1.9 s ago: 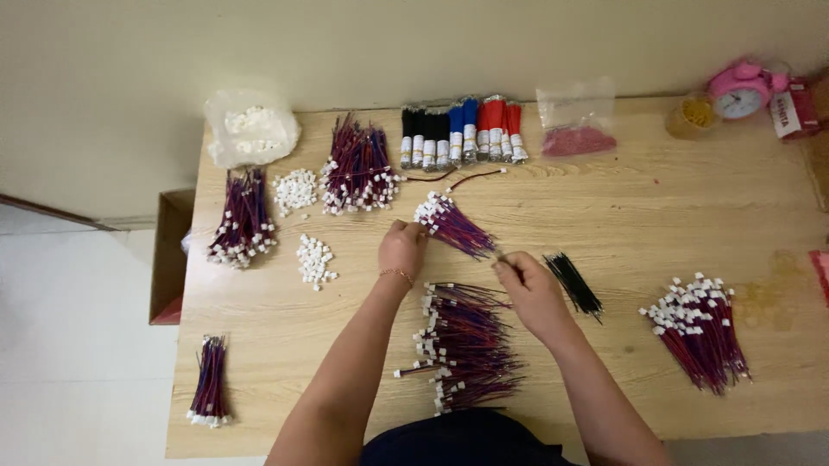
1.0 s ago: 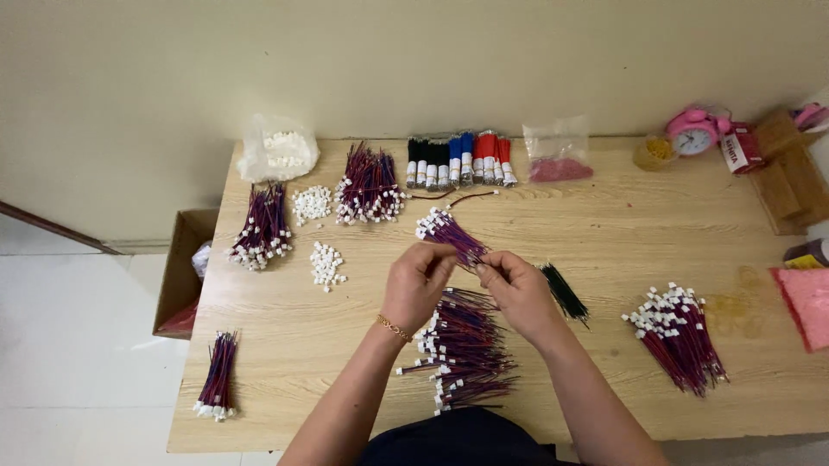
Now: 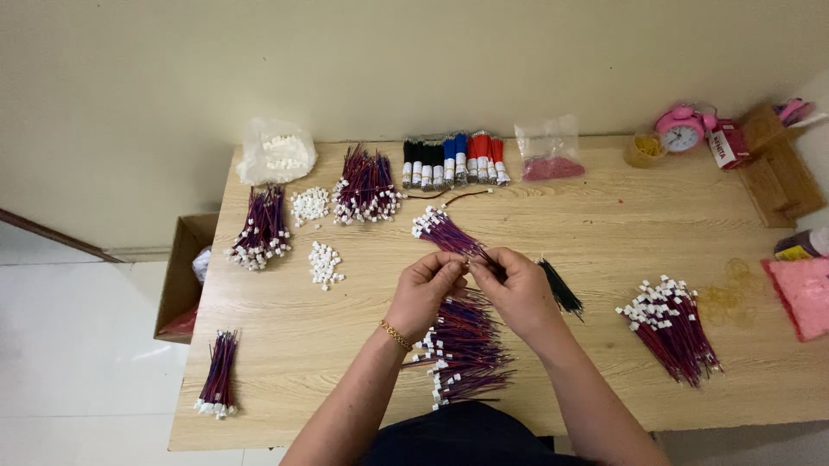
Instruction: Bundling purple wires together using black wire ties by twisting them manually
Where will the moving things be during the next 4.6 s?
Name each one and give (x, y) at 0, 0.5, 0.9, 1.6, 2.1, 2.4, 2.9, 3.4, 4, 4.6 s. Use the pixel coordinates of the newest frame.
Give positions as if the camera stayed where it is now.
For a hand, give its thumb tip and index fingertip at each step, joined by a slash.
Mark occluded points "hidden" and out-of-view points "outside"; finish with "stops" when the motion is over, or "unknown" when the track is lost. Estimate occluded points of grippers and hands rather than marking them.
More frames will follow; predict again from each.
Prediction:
small bunch of black wires: (492, 267) (489, 266) (486, 266) (484, 266) (486, 265) (481, 268) (514, 252) (496, 252) (492, 246) (488, 256)
purple wire with white connector: hidden hidden hidden hidden hidden hidden hidden hidden (445, 230) (446, 252)
left hand: (457, 265)/(464, 261) (454, 266)/(461, 260) (453, 266)/(460, 261) (452, 267)/(456, 259) (460, 269)/(461, 257) (463, 274)/(462, 264) (425, 267)/(423, 260) (422, 243)/(418, 243) (429, 221)/(432, 216) (458, 259)/(459, 256)
right hand: (473, 266)/(475, 260) (474, 267)/(479, 263) (476, 270)/(479, 264) (475, 267)/(479, 266) (474, 268)/(480, 270) (471, 271)/(478, 275) (502, 245)/(501, 255) (482, 253)/(483, 260) (476, 243)/(474, 245) (470, 261)/(468, 257)

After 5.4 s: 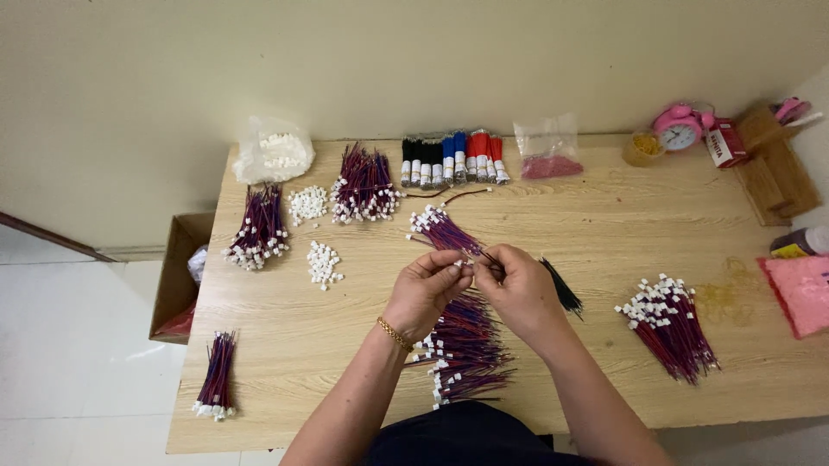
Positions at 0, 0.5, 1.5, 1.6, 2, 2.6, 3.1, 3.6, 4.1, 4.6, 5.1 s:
small bunch of black wires: (494, 265) (489, 265) (502, 250) (495, 254) (488, 255) (490, 261) (488, 268) (485, 265) (472, 275) (470, 271) (487, 242)
purple wire with white connector: hidden hidden (431, 250) (431, 249) (439, 245) (450, 251) (455, 264) (459, 268) (457, 288) (453, 278) hidden
left hand: (457, 270)/(458, 255) (455, 270)/(458, 255) (411, 252)/(410, 239) (411, 245)/(409, 233) (409, 244)/(406, 238) (437, 252)/(438, 238) (451, 265)/(454, 255) (456, 268)/(458, 260) (456, 286)/(459, 281) (430, 249)/(433, 243) (411, 228)/(414, 224)
right hand: (475, 267)/(478, 268) (474, 267)/(479, 266) (495, 248)/(492, 251) (487, 252)/(485, 253) (471, 253)/(471, 252) (471, 259)/(470, 258) (469, 266)/(473, 268) (472, 271)/(477, 272) (466, 280)/(469, 278) (464, 271)/(470, 277) (485, 244)/(484, 245)

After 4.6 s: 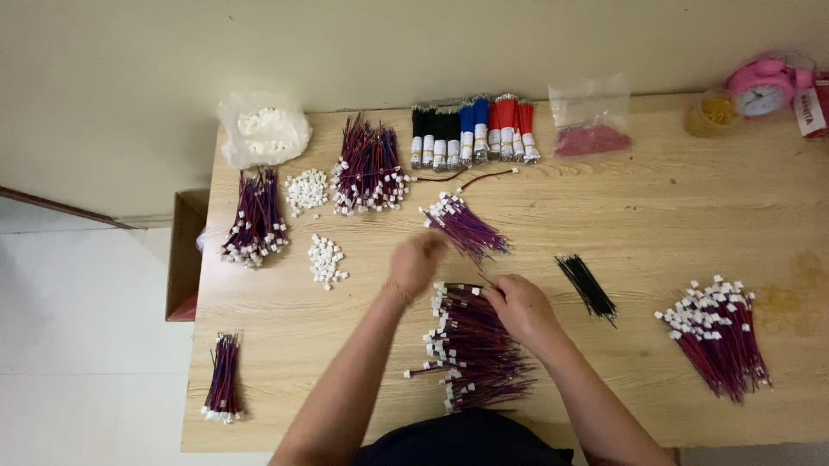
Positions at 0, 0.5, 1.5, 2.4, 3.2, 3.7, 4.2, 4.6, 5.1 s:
small bunch of black wires: (490, 282) (510, 256) hidden hidden hidden hidden hidden hidden hidden
purple wire with white connector: hidden (448, 232) (428, 303) (441, 299) (469, 293) (468, 299) hidden hidden hidden
purple wire with white connector: hidden hidden hidden hidden (426, 259) (426, 259) (426, 259) (445, 263) (435, 259)
bunch of black wires: hidden hidden hidden hidden hidden hidden hidden (579, 271) (604, 258)
left hand: (444, 250)/(448, 241) (424, 218)/(427, 213) (448, 287)/(457, 279) (466, 295)/(474, 287) (462, 290)/(468, 284) (448, 308)/(451, 301) (408, 280)/(406, 265) (421, 265)/(420, 259) (424, 257)/(423, 250)
right hand: (482, 284)/(489, 288) (507, 260)/(506, 256) (485, 322)/(482, 317) (492, 319)/(496, 319) (477, 300)/(484, 303) (482, 304)/(486, 302) (470, 337)/(472, 334) (572, 280)/(599, 271) (600, 261)/(608, 263)

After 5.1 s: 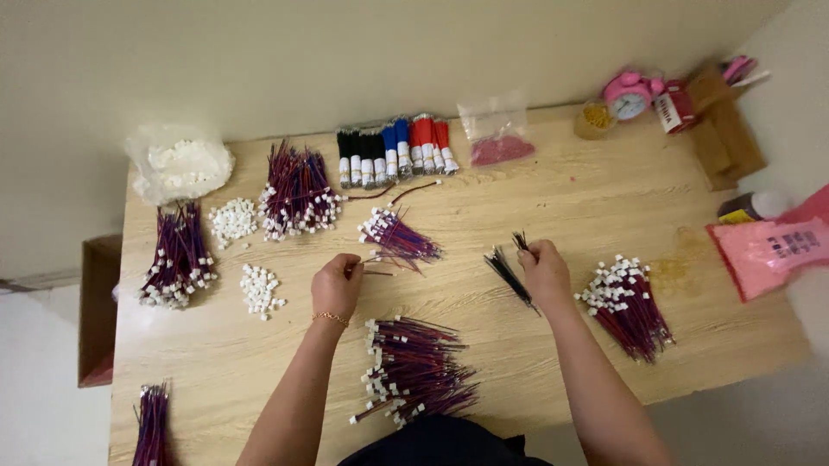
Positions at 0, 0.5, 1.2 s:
purple wire with white connector: (370, 269) (368, 276) (361, 293)
bunch of black wires: (523, 249) (554, 239) (418, 316)
left hand: (361, 270)/(359, 263) (354, 271)/(356, 265) (412, 292)/(424, 282)
right hand: (519, 252)/(527, 253) (548, 244)/(543, 241) (416, 335)/(410, 324)

